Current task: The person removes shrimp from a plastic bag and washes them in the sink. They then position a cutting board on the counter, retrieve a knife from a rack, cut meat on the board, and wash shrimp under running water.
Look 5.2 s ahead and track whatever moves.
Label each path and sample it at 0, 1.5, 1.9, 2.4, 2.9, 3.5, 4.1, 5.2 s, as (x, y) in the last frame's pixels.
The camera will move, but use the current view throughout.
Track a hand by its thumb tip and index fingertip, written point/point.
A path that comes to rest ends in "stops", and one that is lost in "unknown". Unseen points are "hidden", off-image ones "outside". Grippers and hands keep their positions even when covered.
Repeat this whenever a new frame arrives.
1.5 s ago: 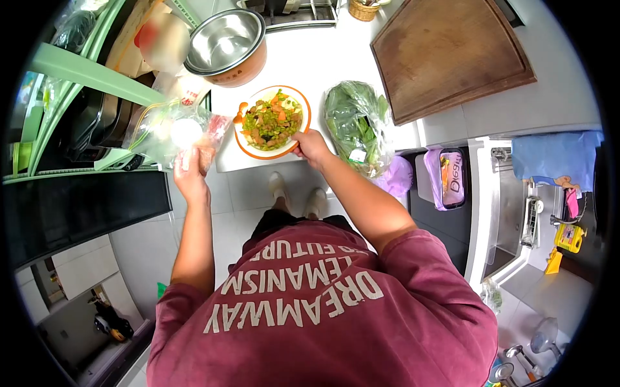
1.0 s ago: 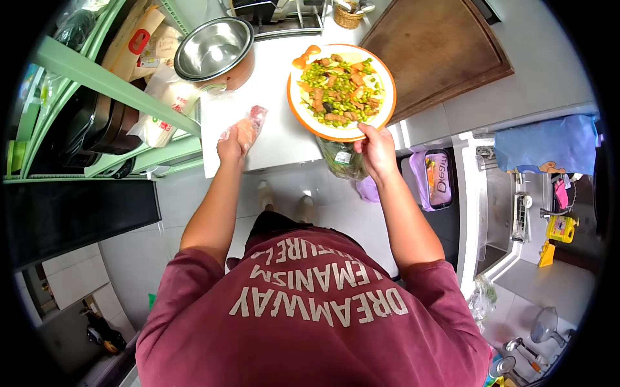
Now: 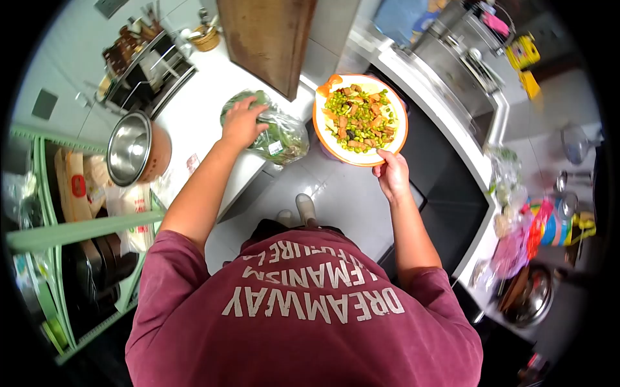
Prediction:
orange-rimmed plate of food: (360, 120) (472, 277) (480, 285) (467, 287) (474, 288) (477, 285) (477, 285) hidden
plastic bag of leafy greens: (266, 131) (496, 237) (499, 251) (493, 258) (494, 256) (498, 247) stops
left hand: (263, 127)/(263, 105) (518, 223)/(515, 226) (517, 244)/(516, 246) (511, 250)/(510, 253) (504, 252)/(512, 245) (487, 187)/(488, 181) (417, 120)/(415, 109) (471, 55)/(469, 51)
right hand: (380, 149)/(377, 148) (461, 280)/(460, 278) (467, 285)/(466, 284) (455, 289)/(454, 288) (461, 291)/(457, 295) (487, 208)/(491, 204) (451, 125)/(454, 116) (488, 92)/(486, 90)

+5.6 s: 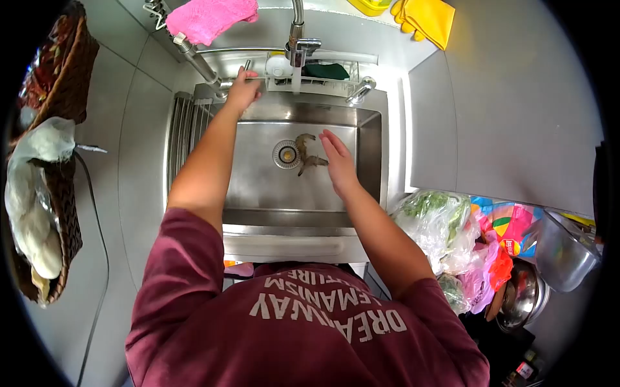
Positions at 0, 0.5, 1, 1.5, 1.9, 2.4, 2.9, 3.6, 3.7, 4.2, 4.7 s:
left hand: (259, 80)/(257, 77) (282, 122)/(288, 115) (285, 122)/(301, 122) (259, 89)/(254, 75) (265, 116)/(260, 107) (257, 148)/(283, 164) (272, 210)/(263, 187) (218, 382)/(212, 381) outside (201, 386)/(207, 383) (191, 384)/(194, 382)
right hand: (324, 140)/(323, 132) (295, 120)/(283, 121) (283, 116)/(281, 129) (305, 143)/(309, 137) (325, 124)/(311, 118) (249, 162)/(251, 166) (286, 176)/(273, 178) (212, 376)/(203, 378) outside outside (174, 383)/(170, 381)

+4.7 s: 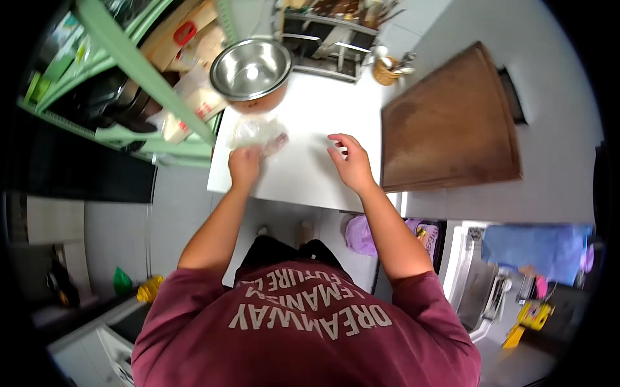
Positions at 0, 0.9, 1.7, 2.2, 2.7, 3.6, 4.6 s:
clear zip bag of raw meat: (262, 137) (478, 81) (217, 115) (176, 182) (207, 170) (335, 133) (334, 138)
wooden cutting board: (450, 126) (429, 141) (338, 108) (308, 166) stops
left hand: (258, 150)/(255, 155) (485, 64)/(481, 65) (190, 107)/(197, 106) (157, 183)/(161, 178) (183, 166)/(192, 162) (305, 163)/(307, 171) (285, 134)/(281, 130)
right hand: (331, 150)/(331, 139) (520, 111)/(518, 101) (307, 148)/(328, 141) (235, 206)/(239, 195) (232, 187)/(249, 165) (350, 153)/(348, 146) (357, 142)/(355, 137)

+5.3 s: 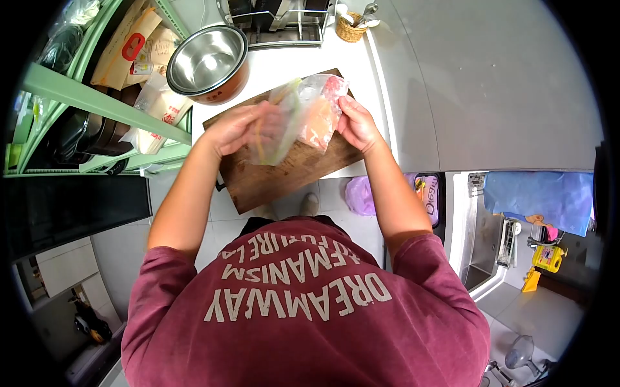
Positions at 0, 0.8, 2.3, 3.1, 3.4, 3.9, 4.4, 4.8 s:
clear zip bag of raw meat: (305, 116) (289, 122) (291, 135) (288, 142) (289, 146) (308, 130) (303, 140) (306, 143)
left hand: (264, 101)/(280, 110) (256, 117)/(262, 120) (283, 123)/(287, 108) (281, 120)/(288, 128) (285, 125)/(290, 138) (288, 147)/(279, 126) (291, 165)/(288, 156) (271, 125)/(283, 128)
right hand: (341, 97)/(327, 90) (312, 116)/(307, 114) (308, 117)/(303, 108) (303, 117)/(299, 120) (308, 117)/(306, 120) (329, 105)/(331, 112) (320, 111)/(322, 120) (313, 115)/(310, 124)

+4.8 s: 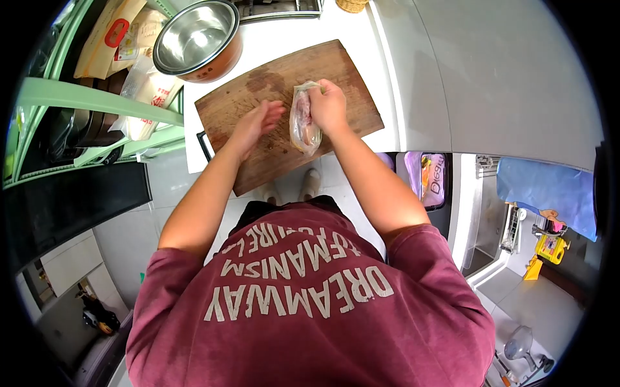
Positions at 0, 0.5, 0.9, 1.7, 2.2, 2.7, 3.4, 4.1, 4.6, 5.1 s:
clear zip bag of raw meat: (305, 119) (303, 114) (274, 117) (280, 108) (296, 92) (307, 80) (260, 75) (248, 79) (252, 91) (266, 117)
left hand: (266, 100)/(280, 103) (293, 110)/(290, 110) (259, 104)/(258, 112) (261, 104)/(267, 103) (262, 97)/(265, 96) (269, 113)/(279, 113) (273, 100)/(271, 87) (256, 100)/(256, 91) (250, 101)/(260, 94) (248, 107)/(265, 113)
right hand: (312, 88)/(309, 98) (297, 89)/(296, 97) (284, 121)/(298, 85) (292, 137)/(284, 104) (306, 112)/(302, 100) (317, 95)/(312, 87) (303, 94)/(300, 98) (305, 94)/(305, 84) (276, 134)/(278, 121) (303, 116)/(300, 100)

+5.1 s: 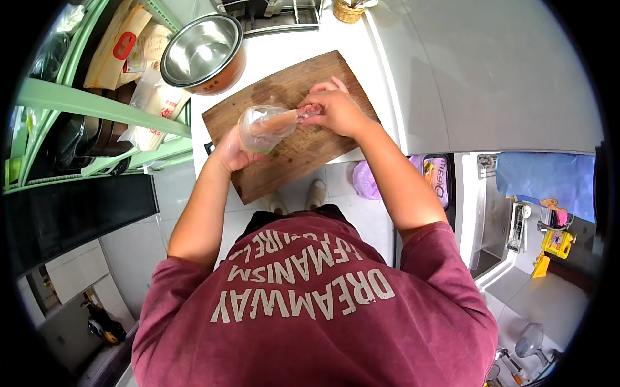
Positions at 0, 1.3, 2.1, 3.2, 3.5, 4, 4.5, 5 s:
clear zip bag of raw meat: (271, 125) (270, 114) (289, 116) (334, 169) hidden hidden hidden hidden
left hand: (253, 117)/(270, 122) (255, 127)/(255, 115) (266, 122)/(255, 106) (437, 222)/(447, 220) (492, 266)/(498, 265) (518, 231)/(521, 225) (519, 202)/(519, 200) (521, 219)/(522, 228)
right hand: (306, 124)/(303, 109) (311, 119)/(310, 108) (326, 122)/(321, 105) (470, 243)/(473, 235) (490, 289)/(492, 283) (503, 271)/(502, 266) (513, 243)/(511, 240) (519, 221)/(517, 219)

